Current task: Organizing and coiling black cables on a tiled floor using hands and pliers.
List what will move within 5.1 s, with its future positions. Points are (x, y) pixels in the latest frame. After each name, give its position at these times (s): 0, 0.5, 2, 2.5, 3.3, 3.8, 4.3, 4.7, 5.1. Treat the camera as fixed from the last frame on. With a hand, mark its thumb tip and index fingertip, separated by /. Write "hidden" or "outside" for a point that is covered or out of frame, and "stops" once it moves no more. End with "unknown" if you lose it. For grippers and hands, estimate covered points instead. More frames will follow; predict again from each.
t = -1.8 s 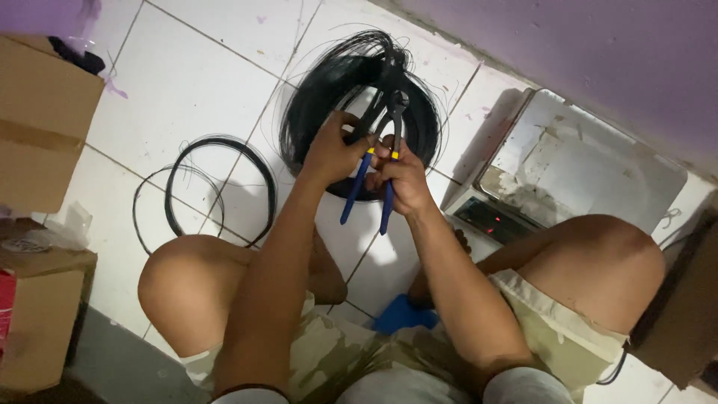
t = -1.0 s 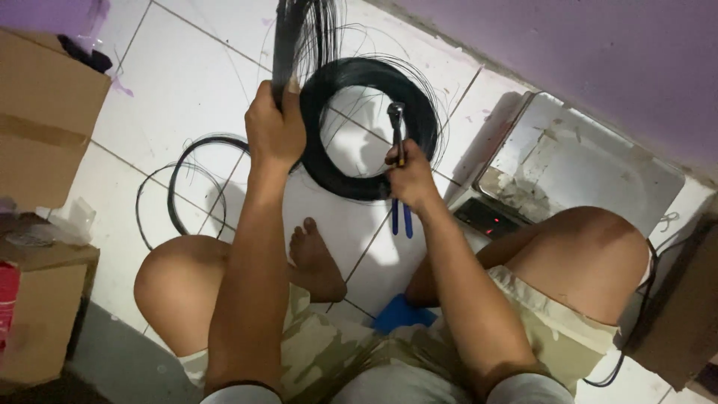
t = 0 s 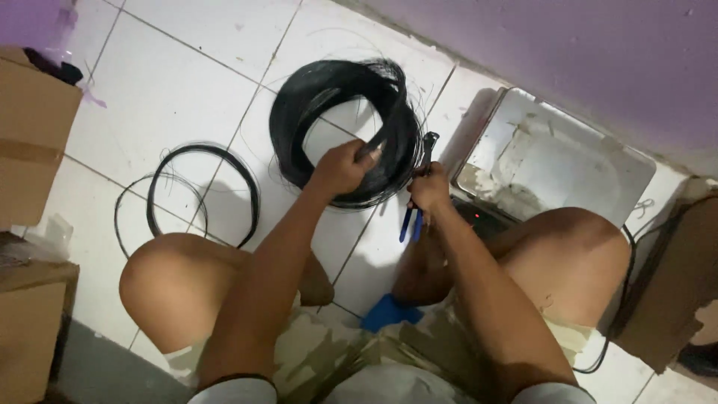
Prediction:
blue-handled pliers: (421, 182) (413, 186) (424, 158) (421, 169) (402, 182) (403, 211) stops
loose bundle of black wire loops: (342, 123) (322, 87) (316, 106) (336, 133) (333, 127) (343, 137) (337, 137) (329, 147) (328, 152)
left hand: (379, 155)/(368, 159) (309, 99)/(306, 109) (335, 130)/(328, 134) (368, 164)/(353, 168) (372, 182)/(360, 182) (333, 186)/(333, 185) (343, 178)/(335, 180) (335, 152)/(330, 148) (354, 162)/(351, 134)
right hand: (415, 177)/(417, 172) (407, 179)/(409, 172) (413, 159)/(416, 145) (410, 175)/(415, 157) (398, 158)/(413, 153) (389, 188)/(390, 180) (348, 195)/(363, 191) (376, 171)/(385, 159) (362, 166)/(371, 160)

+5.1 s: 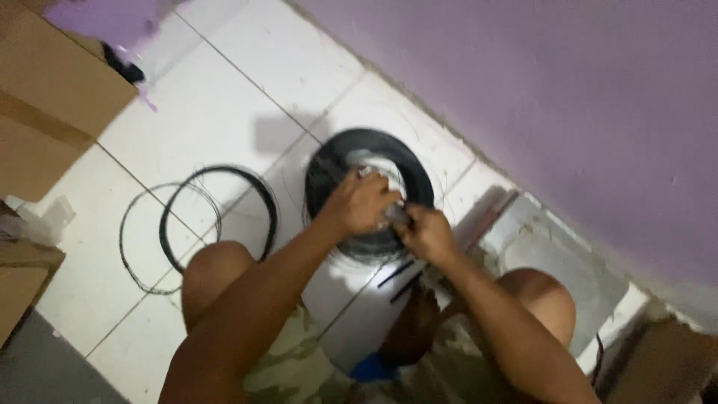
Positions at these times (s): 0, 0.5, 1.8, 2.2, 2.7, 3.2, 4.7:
blue-handled pliers: (408, 273) (408, 273) (408, 273) (408, 273) (408, 273) (408, 273) (423, 255)
loose bundle of black wire loops: (370, 208) (386, 171) (372, 195) (398, 167) (430, 138) (384, 194) (412, 215)
left hand: (395, 223)/(395, 198) (377, 195)/(371, 125) (350, 188)/(381, 197) (421, 208)/(408, 206) (423, 199)/(428, 209) (389, 210)/(365, 202) (414, 224)/(404, 197)
right hand: (396, 226)/(405, 223) (418, 195)/(426, 200) (386, 233)/(377, 215) (410, 235)/(410, 228) (442, 215)/(449, 215) (410, 233)/(408, 225) (417, 240)/(424, 241)

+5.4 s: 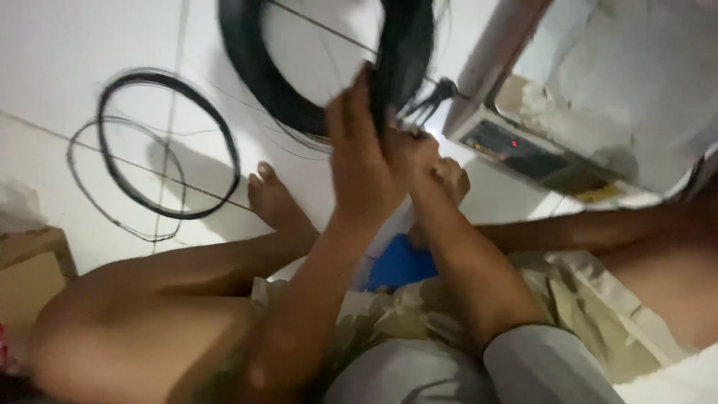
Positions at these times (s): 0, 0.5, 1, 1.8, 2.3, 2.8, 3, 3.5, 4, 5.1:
blue-handled pliers: (420, 119) (425, 146) (381, 164) (435, 169) (426, 144) (413, 119) (409, 119) (407, 122) (350, 318) (412, 118)
loose bundle of black wire loops: (398, 73) (366, 70) (372, 62) (390, 81) (387, 61) (308, 50) (295, 53) (274, 86) (214, 79) (327, 84)
left hand: (391, 118)/(364, 73) (378, 119)/(350, 63) (388, 125)/(358, 75) (387, 144)/(367, 81) (377, 115)/(367, 71) (305, 102)/(274, 52) (296, 114)/(259, 61) (219, 118)/(164, 32) (114, 128)/outside (281, 96)/(264, 55)
right hand: (394, 117)/(402, 144) (460, 155)/(452, 139) (436, 157)/(441, 118) (453, 176)/(479, 166) (449, 157)/(450, 136) (413, 120)/(409, 102) (403, 114)/(408, 108) (396, 113)/(417, 109) (496, 121)/outside (408, 129)/(412, 126)

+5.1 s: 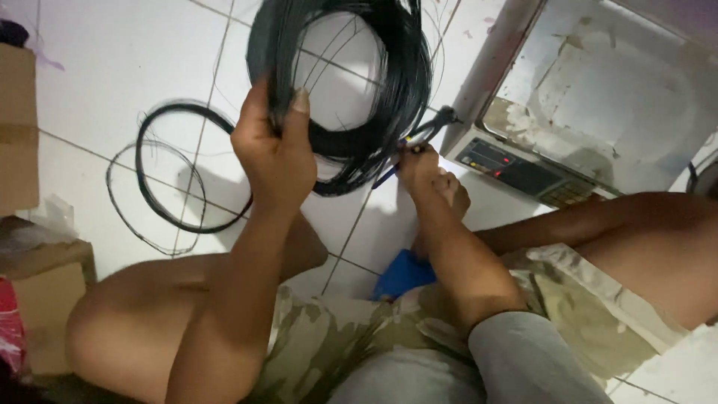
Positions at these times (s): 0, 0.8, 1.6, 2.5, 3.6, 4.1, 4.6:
blue-handled pliers: (415, 144) (411, 151) (398, 175) stops
loose bundle of black wire loops: (337, 90) (314, 95) (328, 83) (337, 138) (344, 135) (343, 144) (332, 147)
left hand: (302, 97)/(290, 69) (285, 100)/(269, 70) (342, 101)/(318, 76) (330, 118)/(348, 109) (342, 142)/(357, 120) (354, 151)/(353, 121) (346, 147)/(361, 121)
right hand: (412, 153)/(415, 150) (398, 147)/(405, 146) (336, 163)/(328, 151) (336, 159)/(354, 152) (381, 147)/(370, 126) (356, 139)/(356, 123) (361, 135)/(361, 122)

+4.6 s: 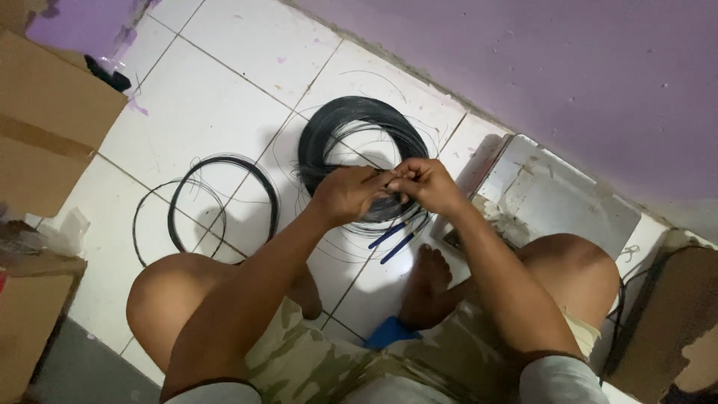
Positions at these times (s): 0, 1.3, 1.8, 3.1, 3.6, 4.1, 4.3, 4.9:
loose bundle of black wire loops: (370, 191) (368, 157) (367, 152) (395, 143) (411, 148) (393, 152) (366, 150) (371, 158)
left hand: (382, 190)/(396, 175) (393, 141)/(385, 123) (386, 151)/(387, 142) (368, 146)/(330, 114) (341, 187)/(303, 187) (361, 146)/(364, 147) (366, 143)/(363, 146) (335, 145)/(338, 160)
right hand: (390, 188)/(391, 180) (398, 158)/(399, 145) (396, 158)/(398, 147) (413, 147)/(424, 144) (424, 144)/(433, 140) (402, 164)/(408, 156) (373, 182)/(369, 168) (338, 227)/(347, 223)

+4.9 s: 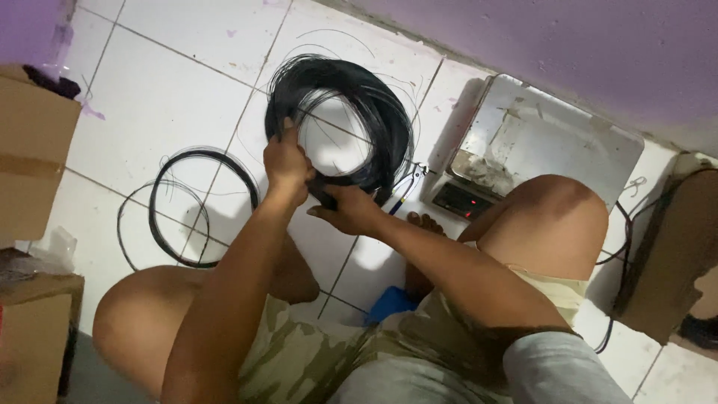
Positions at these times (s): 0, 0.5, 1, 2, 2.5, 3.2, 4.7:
loose bundle of black wire loops: (334, 129) (315, 91) (339, 139) (322, 143) (318, 128) (315, 149) (289, 150)
left hand: (289, 122)/(297, 138) (244, 123)/(256, 142) (295, 174)/(305, 185) (306, 156)/(296, 149) (299, 135)/(299, 125) (301, 153)/(298, 149) (264, 190)/(260, 186)
right hand: (311, 210)/(322, 203) (317, 189)/(328, 199) (337, 204)/(346, 211) (357, 142)/(343, 118) (364, 124)/(358, 99) (350, 138)/(342, 116) (330, 131)/(321, 110)

